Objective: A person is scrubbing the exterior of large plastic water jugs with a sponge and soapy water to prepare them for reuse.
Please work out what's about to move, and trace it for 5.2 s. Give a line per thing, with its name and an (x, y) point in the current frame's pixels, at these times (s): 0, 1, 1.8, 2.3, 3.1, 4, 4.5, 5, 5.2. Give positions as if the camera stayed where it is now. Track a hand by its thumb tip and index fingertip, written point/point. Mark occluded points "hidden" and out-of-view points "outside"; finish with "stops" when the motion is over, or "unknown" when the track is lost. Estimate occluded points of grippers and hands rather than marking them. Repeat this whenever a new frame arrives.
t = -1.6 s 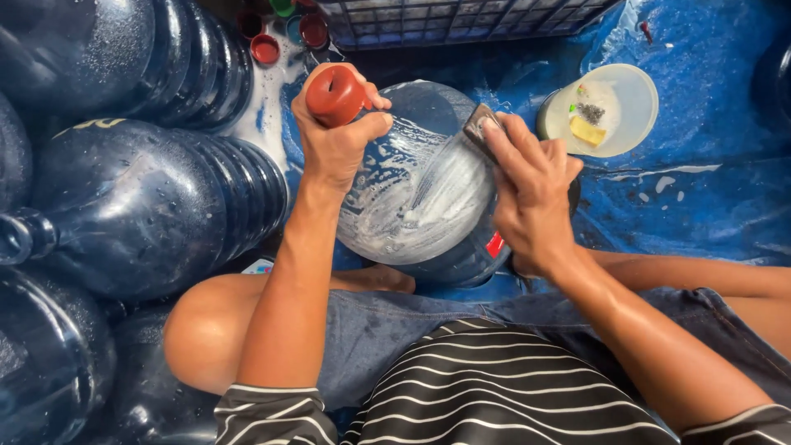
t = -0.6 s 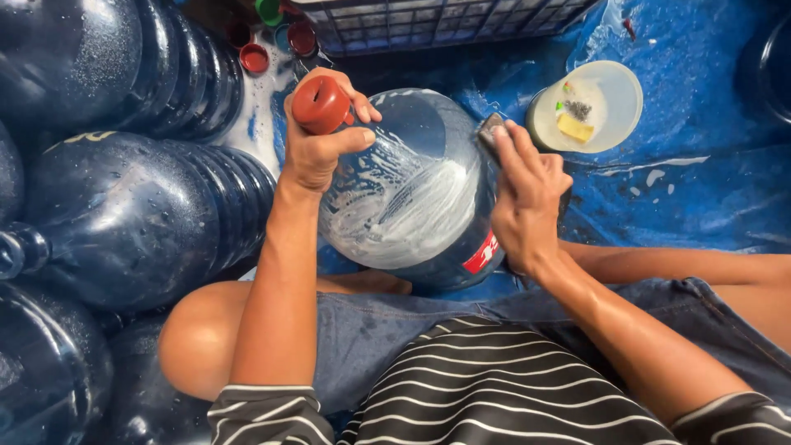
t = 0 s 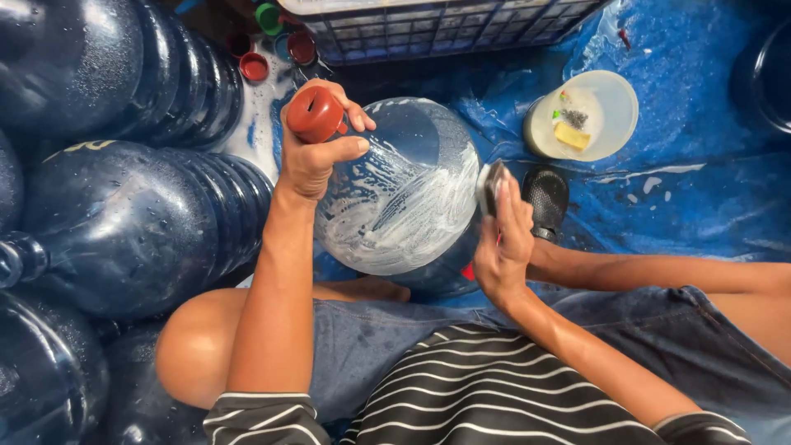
large blue water jug with red cap and red label: (398, 192) (401, 200) (394, 194) (392, 194) (398, 195) (412, 187) (398, 177) (408, 177) (410, 179)
dark scrubbing sponge: (492, 188) (440, 153) (450, 221) (472, 165) (459, 153) (576, 114) (584, 87) (440, 159) (474, 145)
left hand: (368, 145)/(348, 111) (381, 158)/(361, 123) (352, 121)/(277, 66) (335, 111)/(313, 93) (356, 126)/(334, 102) (378, 162)/(356, 132) (389, 119)/(377, 111) (397, 116)/(389, 111) (397, 116)/(386, 112)
right hand: (493, 215)/(504, 184) (486, 193)/(428, 166) (480, 235)/(455, 214) (478, 202)/(479, 170) (506, 192)/(458, 165) (593, 124)/(590, 94) (603, 104)/(593, 79) (481, 202)/(443, 162) (511, 196)/(481, 145)

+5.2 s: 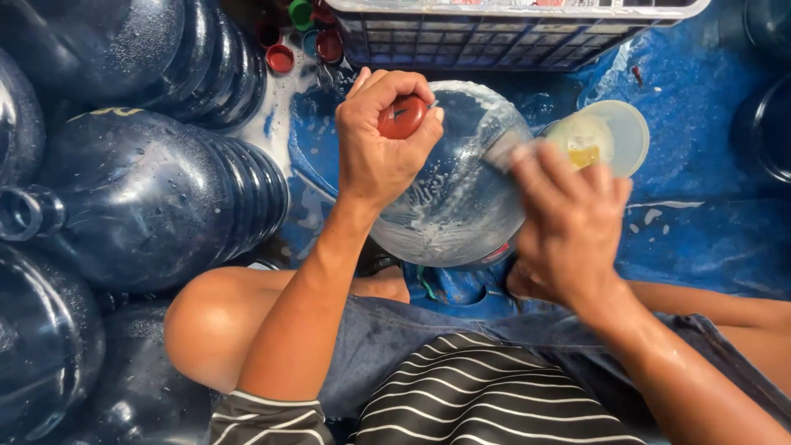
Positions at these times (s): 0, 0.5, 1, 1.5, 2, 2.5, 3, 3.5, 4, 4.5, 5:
large blue water jug with red cap and red label: (445, 176) (480, 168) (430, 176) (428, 169) (427, 168) (422, 167) (426, 173) (423, 173) (426, 176) (429, 179) (417, 168)
dark scrubbing sponge: (507, 151) (471, 95) (486, 189) (495, 168) (456, 240) (508, 165) (458, 211) (511, 163) (441, 166) (485, 99) (496, 152)
left hand: (440, 113)/(431, 108) (484, 99)/(453, 93) (397, 87)/(346, 55) (397, 74)/(373, 57) (374, 72)/(353, 57) (371, 71)/(350, 59) (385, 81)/(366, 61) (390, 85)/(372, 63) (397, 87)/(379, 65) (404, 92)/(387, 71) (372, 79)/(349, 59)
right hand: (537, 203)/(514, 151) (468, 135)/(466, 103) (522, 218)/(497, 188) (517, 203)/(507, 170) (473, 258)/(466, 245) (508, 195)/(524, 170) (485, 232)/(470, 213) (512, 192)/(525, 159) (508, 197)/(450, 163) (510, 125)/(480, 92) (495, 189)/(507, 153)

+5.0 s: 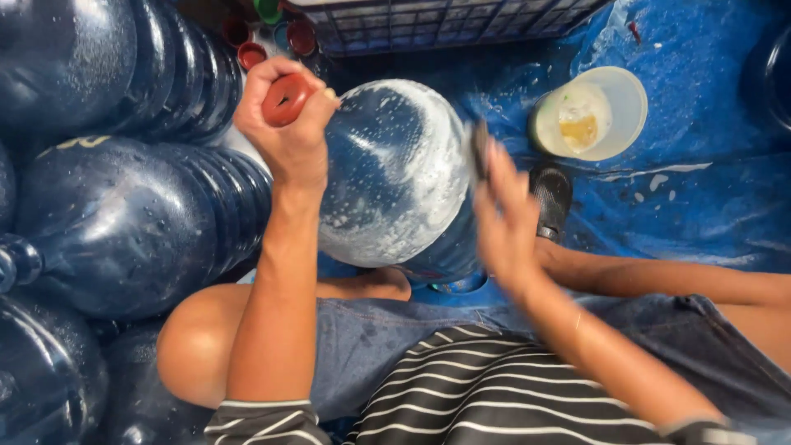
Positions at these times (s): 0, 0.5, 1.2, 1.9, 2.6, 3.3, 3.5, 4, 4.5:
large blue water jug with red cap and red label: (391, 180) (400, 179) (408, 163) (410, 147) (400, 157) (401, 161) (406, 164) (405, 163) (401, 154)
dark scrubbing sponge: (478, 150) (453, 128) (563, 129) (520, 145) (495, 158) (485, 156) (499, 156) (467, 169) (483, 140)
left hand: (334, 92)/(306, 75) (336, 96)/(311, 76) (292, 116)/(256, 107) (306, 131)/(264, 125) (296, 130)/(255, 124) (295, 129)/(261, 128) (301, 128)/(264, 126) (299, 128)/(261, 123) (287, 119)/(248, 116)
right hand: (480, 188)/(490, 150) (478, 167)/(464, 130) (566, 126)/(574, 131) (510, 166)/(522, 137) (484, 185)/(498, 152) (475, 182)/(493, 147) (477, 179)/(493, 146) (455, 204)/(474, 165) (471, 172)/(488, 133)

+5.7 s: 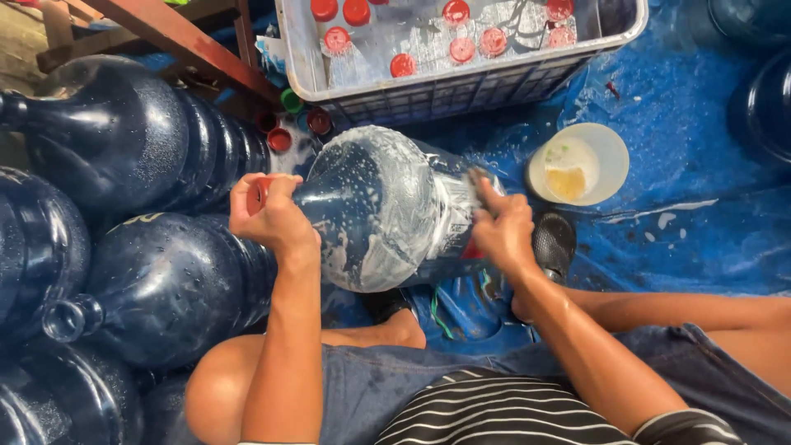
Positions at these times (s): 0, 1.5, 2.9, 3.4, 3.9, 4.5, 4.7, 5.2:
large blue water jug with red cap and red label: (391, 208) (400, 214) (405, 222) (406, 220) (407, 226) (398, 231) (396, 234) (386, 243)
dark scrubbing sponge: (480, 188) (513, 205) (482, 211) (474, 223) (493, 206) (489, 226) (479, 223) (481, 226)
left hand: (294, 182)/(271, 181) (329, 172)/(299, 158) (317, 187)/(299, 181) (324, 190)/(305, 181) (327, 197)/(308, 185) (319, 204)/(304, 184) (310, 206)/(298, 181) (303, 191)/(273, 182)
right hand: (477, 214)/(480, 184) (516, 218)/(521, 200) (479, 242)/(481, 202) (475, 256)/(477, 208) (490, 231)/(496, 196) (477, 248)/(488, 214) (471, 252)/(476, 214) (468, 243)/(475, 213)

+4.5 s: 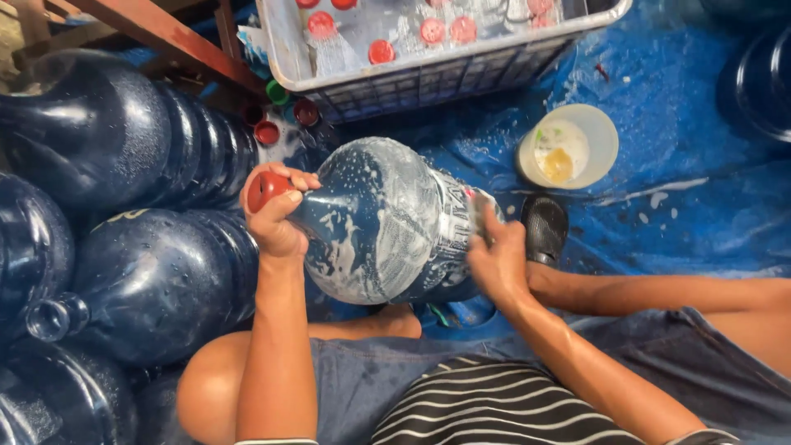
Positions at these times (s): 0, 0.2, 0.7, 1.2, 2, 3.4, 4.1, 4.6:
large blue water jug with red cap and red label: (386, 222) (384, 226) (375, 235) (379, 232) (380, 222) (390, 229) (371, 220) (372, 220)
dark scrubbing sponge: (480, 215) (469, 212) (472, 215) (476, 216) (435, 234) (482, 203) (490, 238) (427, 217)
left hand: (304, 198)/(288, 178) (295, 201)/(282, 175) (288, 186)/(257, 177) (303, 183)/(270, 170) (286, 184)/(254, 190) (314, 181)/(275, 174) (274, 184)/(242, 194) (273, 189)/(237, 200)
right hand: (468, 237)/(478, 203) (462, 241)/(466, 203) (459, 233)/(465, 202) (465, 234)/(474, 206) (429, 264)/(440, 221) (473, 217)/(474, 196) (482, 266)/(496, 237) (432, 246)/(431, 210)

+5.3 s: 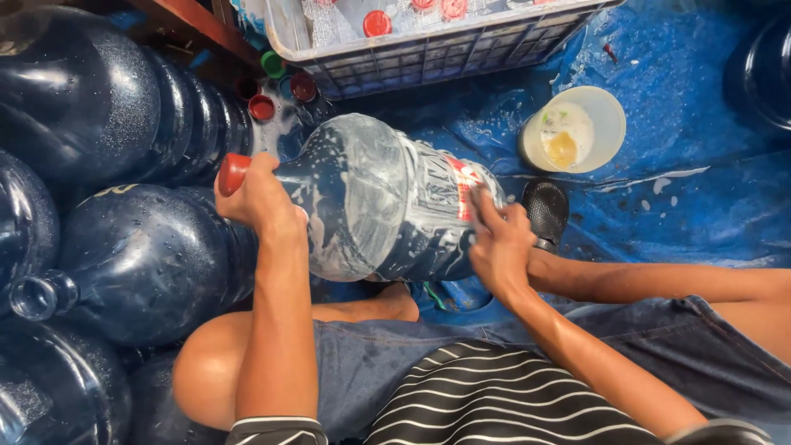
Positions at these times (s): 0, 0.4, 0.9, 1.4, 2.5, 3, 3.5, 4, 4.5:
large blue water jug with red cap and red label: (376, 201) (387, 214) (389, 215) (378, 175) (384, 187) (385, 195) (380, 180) stops
dark scrubbing sponge: (477, 204) (482, 190) (499, 199) (552, 132) (441, 158) (435, 142) (432, 168) (426, 211) (433, 215)
left hand: (279, 161)/(240, 170) (306, 162)/(260, 152) (310, 175)/(274, 159) (265, 150)/(221, 135) (297, 167)/(264, 156) (305, 170)/(273, 158) (281, 161)/(250, 153) (275, 163)/(247, 162) (285, 160)/(255, 155)
right hand: (488, 231)/(486, 208) (483, 200)/(480, 179) (502, 213)/(499, 188) (557, 148)/(553, 140) (439, 191)/(445, 148) (444, 170)/(443, 140) (434, 206)/(435, 161) (417, 242)/(429, 197) (419, 250)/(438, 206)

